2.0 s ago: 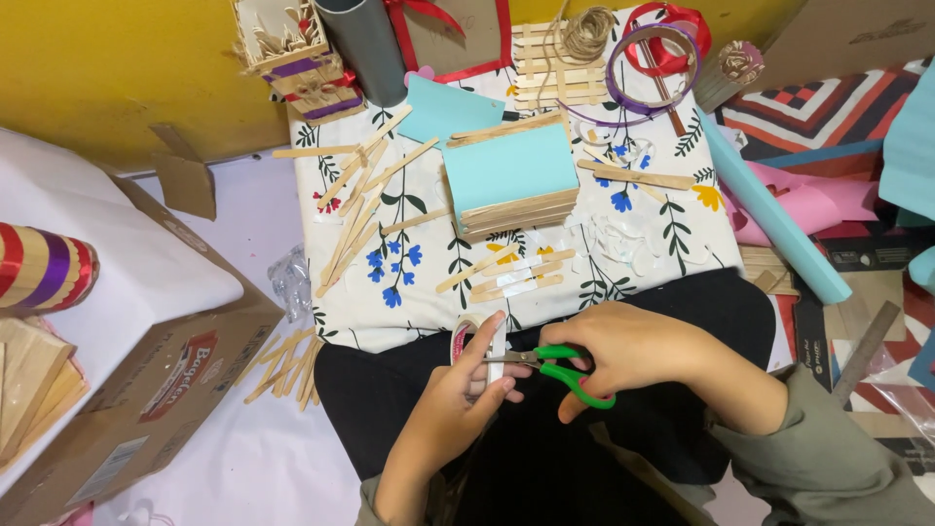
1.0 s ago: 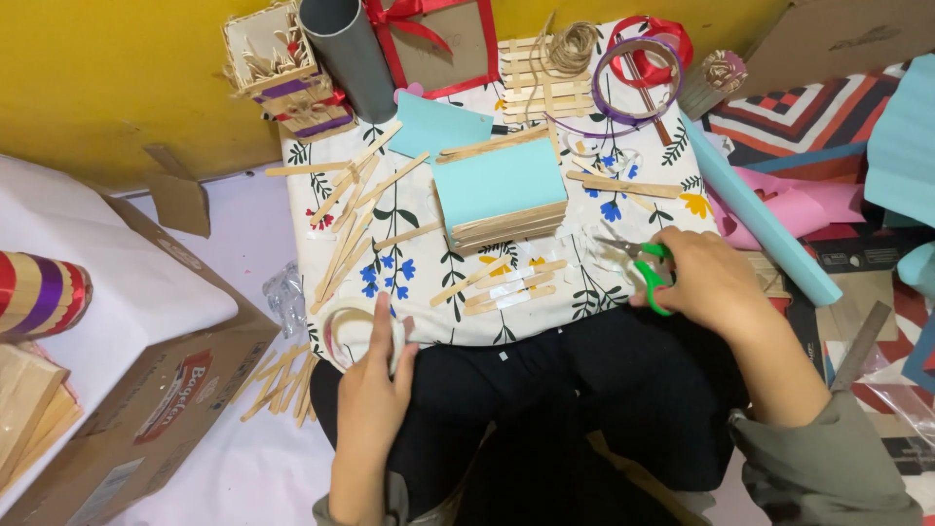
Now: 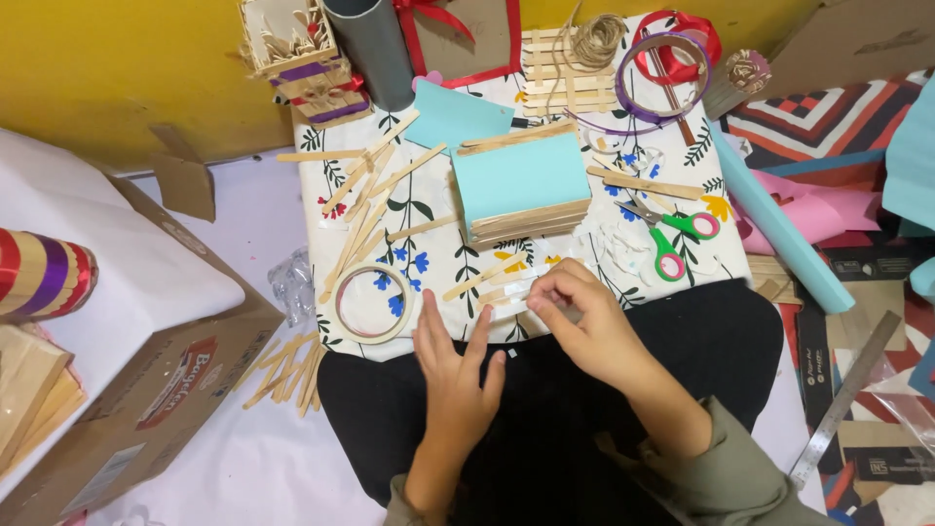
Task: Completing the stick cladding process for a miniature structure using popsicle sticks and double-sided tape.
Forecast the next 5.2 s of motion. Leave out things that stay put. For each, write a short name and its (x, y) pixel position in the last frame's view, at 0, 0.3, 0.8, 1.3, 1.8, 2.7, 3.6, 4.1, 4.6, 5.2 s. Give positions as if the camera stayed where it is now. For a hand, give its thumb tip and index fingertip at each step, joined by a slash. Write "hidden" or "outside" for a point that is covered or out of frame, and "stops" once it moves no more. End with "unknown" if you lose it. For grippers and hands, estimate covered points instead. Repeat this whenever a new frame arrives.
strip of white tape: (535, 297) (512, 286) (481, 283) (477, 273) (481, 277) (482, 271) (482, 266) (518, 298) (565, 355) (572, 367)
wooden popsicle stick: (481, 278) (481, 278) (481, 278) (481, 278) (481, 278) (481, 278) (477, 265) (516, 297) (562, 355) (568, 368)
left hand: (502, 356)/(491, 307) (449, 300)/(452, 295) (451, 289)/(462, 289) (449, 284)/(459, 275) (450, 289)/(465, 283) (457, 284)/(463, 283) (449, 273)/(451, 273) (482, 319)/(489, 313) (547, 361)/(556, 354) (562, 374)/(565, 375)
right hand: (534, 304)/(533, 306) (535, 276)/(532, 280) (504, 271)/(507, 276) (504, 268)/(506, 271) (499, 268)/(504, 273) (497, 264)/(525, 238) (501, 278)/(502, 276) (539, 306)/(533, 271) (588, 363)/(581, 350) (580, 374)/(575, 359)

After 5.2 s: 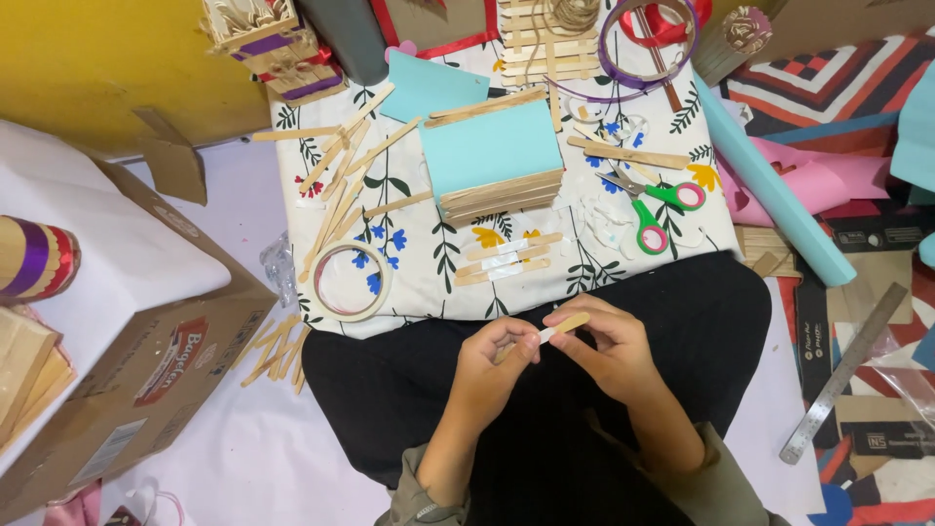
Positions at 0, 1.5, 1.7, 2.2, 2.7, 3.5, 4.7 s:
strip of white tape: (545, 335) (543, 314) (532, 314) (531, 326) hidden hidden hidden
wooden popsicle stick: (544, 336) (540, 315) (529, 315) (522, 330) (514, 336) (546, 290) (549, 290)
left hand: (534, 342)/(539, 343) (510, 339)/(521, 331) (507, 334)/(512, 331) (509, 344)/(518, 347) (518, 343)/(521, 333) (525, 344)/(527, 322) (530, 348)/(529, 325)
right hand: (553, 342)/(548, 327) (578, 301)/(573, 280) (552, 315)/(553, 296) (531, 334)/(530, 330) (524, 333)/(526, 327) (521, 336)/(521, 330) (531, 336)/(543, 316)

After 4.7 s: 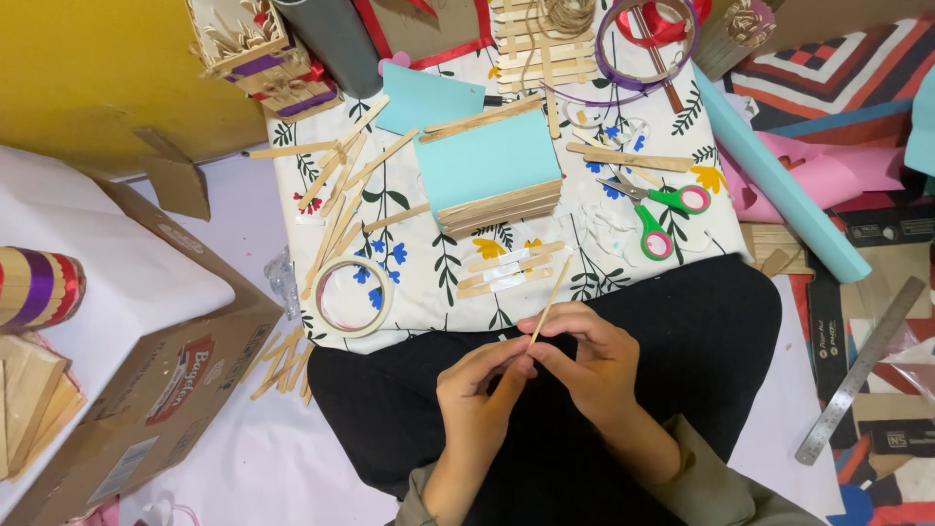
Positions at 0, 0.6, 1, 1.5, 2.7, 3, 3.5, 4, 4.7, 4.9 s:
strip of white tape: hidden hidden hidden hidden (526, 318) (532, 328) (529, 339) (531, 335) hidden hidden
wooden popsicle stick: (548, 307) (548, 306) (553, 309) (550, 305) (526, 309) (533, 317) (534, 330) (533, 327) (542, 336) (540, 328)
right hand: (530, 354)/(542, 334) (539, 345)/(542, 334) (541, 355)/(548, 335) (534, 359)/(546, 333) (551, 324)/(542, 307) (540, 335)/(536, 326) (523, 357)/(525, 343) (531, 352)/(567, 331) (550, 343)/(586, 360) (545, 349)/(576, 362)

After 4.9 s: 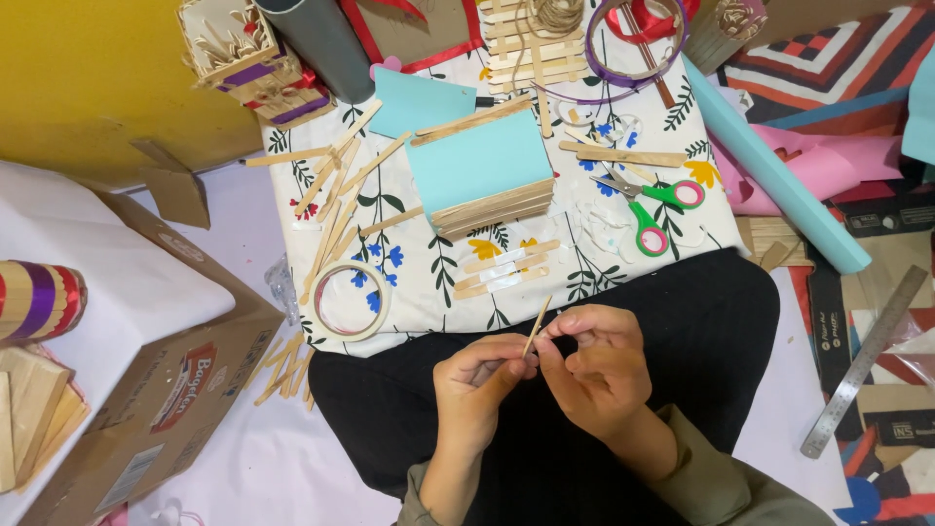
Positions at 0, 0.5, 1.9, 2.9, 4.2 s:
wooden popsicle stick: (536, 327) (538, 333) (526, 337) (525, 337) (509, 323)
left hand: (523, 366)/(520, 356) (525, 367)/(524, 357) (519, 359)/(524, 335) (515, 354)/(525, 334) (504, 349)/(507, 322)
right hand: (540, 349)/(571, 361) (544, 340)/(581, 353) (533, 325)/(565, 313) (543, 321)/(560, 319) (522, 364)/(544, 362)

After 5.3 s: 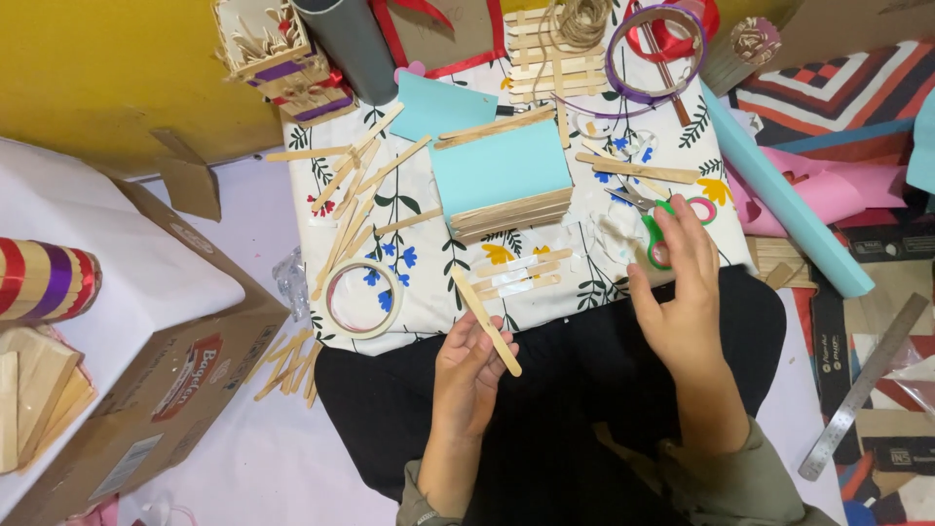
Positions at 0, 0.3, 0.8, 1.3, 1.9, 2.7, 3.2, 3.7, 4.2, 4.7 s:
wooden popsicle stick: (485, 321) (490, 320) (502, 324) (518, 188) (516, 191) stops
left hand: (485, 338)/(481, 310) (493, 337)/(483, 312) (499, 339)/(485, 324) (436, 201)/(445, 184) (460, 204)/(449, 200) (466, 206)/(455, 197) (466, 206)/(433, 188) (466, 207)/(438, 176) (485, 202)/(473, 194) (481, 188)/(472, 184)
right hand: (633, 272)/(654, 213) (531, 361)/(528, 346) (547, 339)/(551, 332) (584, 168)/(585, 161) (567, 183)/(573, 172) (570, 185)/(575, 180) (569, 187)/(576, 176) (563, 194)/(571, 177) (536, 190)/(570, 170) (528, 188)/(566, 164)

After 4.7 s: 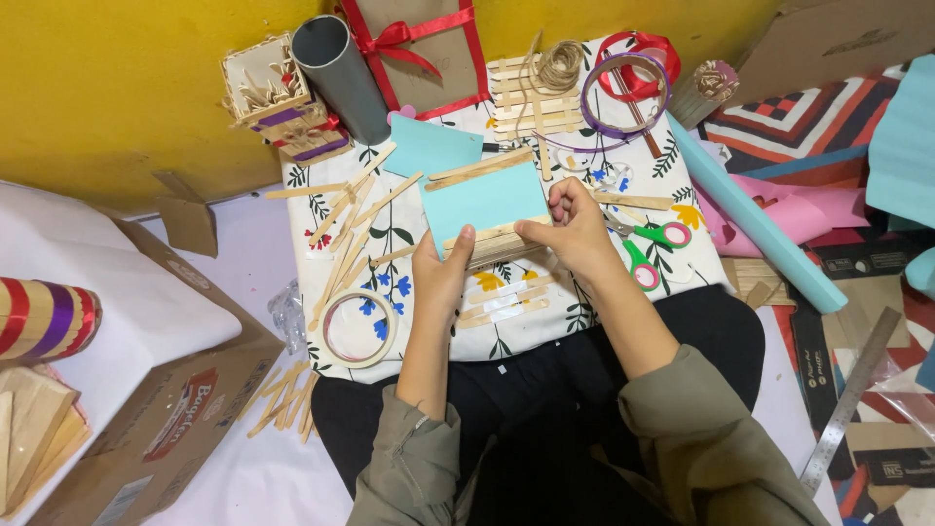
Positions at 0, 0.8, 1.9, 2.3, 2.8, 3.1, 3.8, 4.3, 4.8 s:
wooden popsicle stick with tape: (510, 288) (510, 288) (516, 343) (520, 370) (514, 383) (518, 390) stops
left hand: (471, 229)/(462, 225) (442, 231)/(440, 216) (484, 341)/(478, 316) (491, 369)/(479, 356) (511, 380)/(509, 374) (516, 384)/(516, 373) stops
right hand: (514, 228)/(548, 206) (514, 226)/(551, 205) (549, 350)/(543, 343) (541, 379)/(530, 367) (531, 387)/(521, 377) stops

